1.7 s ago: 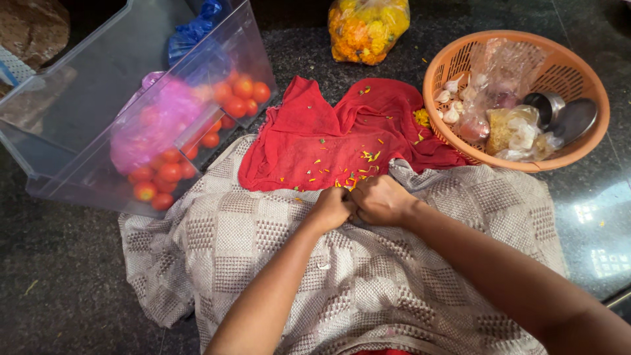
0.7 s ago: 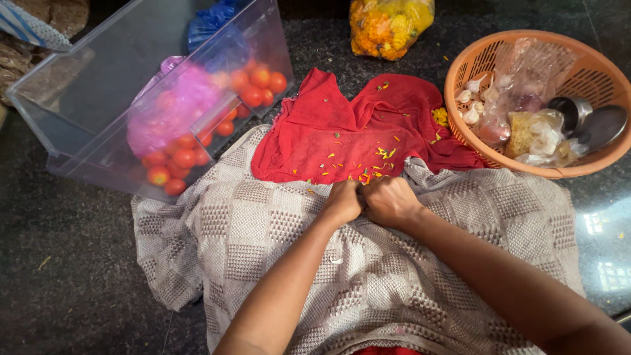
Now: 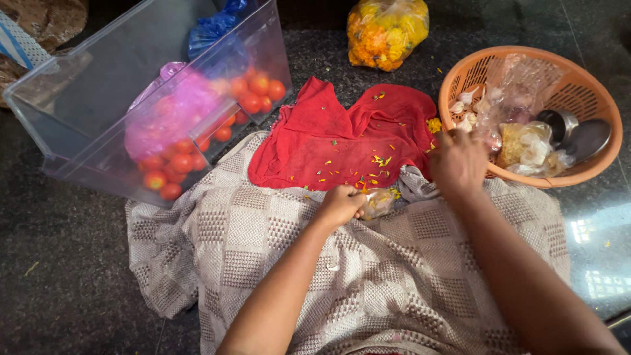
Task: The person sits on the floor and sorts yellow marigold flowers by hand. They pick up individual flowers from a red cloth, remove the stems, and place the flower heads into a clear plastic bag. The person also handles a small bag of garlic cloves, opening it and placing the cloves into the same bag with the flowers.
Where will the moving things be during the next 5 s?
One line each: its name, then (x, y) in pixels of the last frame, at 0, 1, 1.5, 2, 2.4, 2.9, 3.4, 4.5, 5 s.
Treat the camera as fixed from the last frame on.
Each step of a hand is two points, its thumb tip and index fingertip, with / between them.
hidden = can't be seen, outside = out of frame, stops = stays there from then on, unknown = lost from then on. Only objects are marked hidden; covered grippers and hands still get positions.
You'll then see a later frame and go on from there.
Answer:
small clear plastic bag: (379, 203) (376, 194) (371, 195) (368, 203) (366, 202) (370, 206) (366, 205) (364, 205) (367, 210)
orange plastic basket: (530, 116) (551, 102) stops
yellow marigold flower: (434, 125) (437, 128) (422, 150) stops
left hand: (363, 198)/(363, 204) (361, 193)/(360, 196) (357, 187)/(353, 184) (358, 189)/(359, 181) (360, 182)/(360, 180) (363, 190)/(359, 189) (358, 184)/(357, 185) (360, 191)/(355, 192) (360, 196)/(358, 196)
right hand: (437, 153)/(437, 140) (433, 151)/(433, 138) (408, 154)/(406, 148) (367, 190)/(368, 178) (369, 189)/(370, 180) stops

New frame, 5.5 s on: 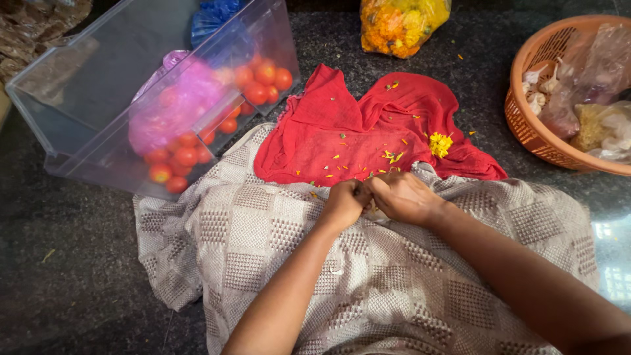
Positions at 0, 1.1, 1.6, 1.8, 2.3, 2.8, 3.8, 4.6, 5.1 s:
left hand: (368, 192)/(365, 199) (361, 180)/(362, 179) (370, 190)/(370, 186) (368, 189)/(370, 186) (368, 188)/(371, 191) (365, 191)/(367, 198) (366, 193)/(368, 200) (363, 191)/(363, 197) (367, 200)/(365, 197)
right hand: (376, 197)/(377, 189) (382, 181)/(393, 167) (374, 189)/(383, 179) (377, 186)/(387, 177) (378, 183)/(386, 172) (375, 192)/(380, 182) (379, 198)/(376, 192) (373, 193)/(377, 186) (373, 204)/(380, 199)

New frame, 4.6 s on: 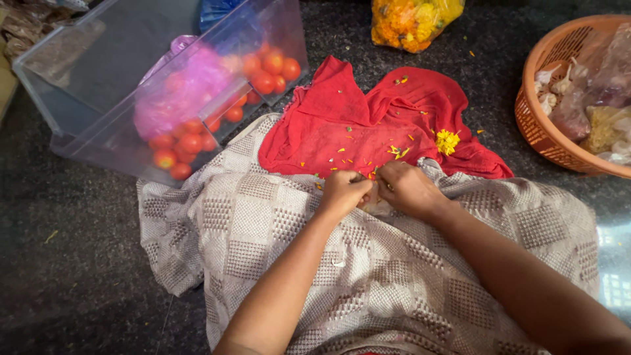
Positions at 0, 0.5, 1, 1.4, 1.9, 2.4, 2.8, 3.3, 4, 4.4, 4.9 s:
left hand: (369, 184)/(369, 190) (373, 192)/(370, 189) (376, 195)/(370, 195) (367, 184)/(368, 189) (371, 181)/(370, 176) (370, 175)/(371, 178) (384, 192)/(384, 189) (369, 173)/(368, 173) (367, 173)/(370, 179) (368, 176)/(372, 183) (369, 184)/(368, 193)
right hand: (379, 185)/(384, 178) (379, 196)/(386, 192) (379, 202)/(386, 197) (395, 176)/(392, 170) (383, 180)/(383, 173) (381, 177)/(381, 169) (387, 175)/(388, 169) (380, 175)/(377, 169) (378, 176)/(383, 172) (387, 177)/(381, 169) (382, 194)/(388, 190)

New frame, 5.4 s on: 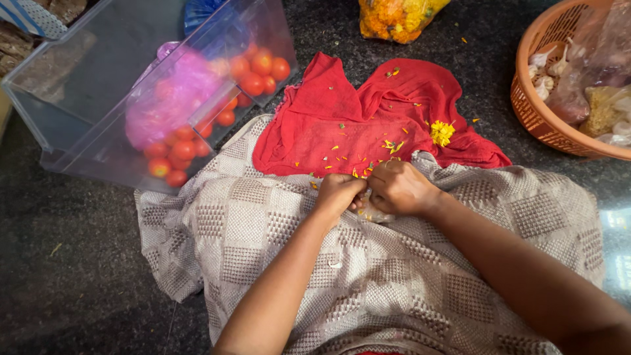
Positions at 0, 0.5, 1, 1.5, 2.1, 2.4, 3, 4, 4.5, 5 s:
small clear plastic bag: (374, 208) (373, 205) (371, 204) (378, 203) (380, 196) (376, 199) (370, 204) (371, 208) (378, 201) (374, 202)
left hand: (364, 182)/(364, 192) (363, 182)/(363, 191) (364, 179)/(366, 187) (367, 179)/(367, 178) (365, 181)/(369, 182) (363, 178)/(365, 181) (365, 188)/(365, 195) (367, 194)/(367, 201) (365, 187)/(368, 194) (367, 183)/(362, 183)
right hand: (375, 196)/(378, 188) (377, 191)/(371, 184) (379, 190)/(374, 179) (377, 183)/(374, 176) (378, 173)/(374, 173) (374, 180)/(373, 175) (375, 194)/(373, 185) (377, 204)/(382, 198) (383, 177)/(383, 171) (375, 189)/(372, 177)

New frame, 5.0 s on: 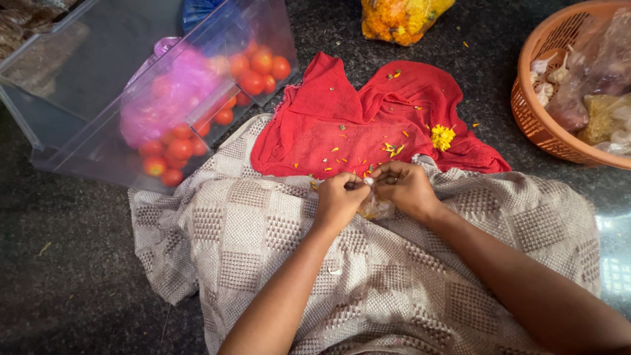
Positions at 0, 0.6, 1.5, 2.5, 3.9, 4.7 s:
small clear plastic bag: (375, 204) (375, 199) (376, 202) (372, 213) (410, 165) (365, 182)
left hand: (368, 184)/(363, 185) (364, 176)/(360, 173) (371, 181)/(365, 175) (366, 182)/(368, 189) (356, 168)/(371, 174) (358, 173)/(357, 169)
right hand: (376, 190)/(373, 179) (383, 174)/(385, 166) (376, 179)/(375, 174) (379, 188)/(374, 178) (479, 122)/(472, 118) (401, 153)/(400, 151)

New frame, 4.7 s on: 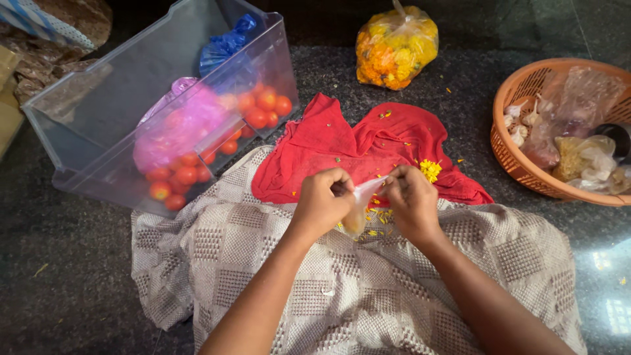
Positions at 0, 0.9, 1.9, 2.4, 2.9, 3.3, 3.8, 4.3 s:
small clear plastic bag: (359, 205) (352, 213) (339, 206) (317, 181) (321, 187) (312, 192) (307, 182) (306, 180)
yellow marigold flower: (430, 171) (430, 171) (430, 171) (429, 168) (341, 159) (309, 195) (298, 187) (300, 184)
left hand: (352, 197)/(351, 193) (342, 192)/(339, 186) (323, 195)/(309, 198) (306, 187)/(301, 168) (308, 193)/(303, 165) (317, 209)/(311, 166) (304, 192)/(294, 157) (302, 191)/(287, 154)
right hand: (391, 180)/(391, 178) (370, 202)/(371, 196) (362, 214)/(352, 203) (434, 176)/(427, 157) (354, 174)/(360, 160) (323, 205)/(319, 199) (342, 185)/(332, 179) (348, 231)/(338, 225)

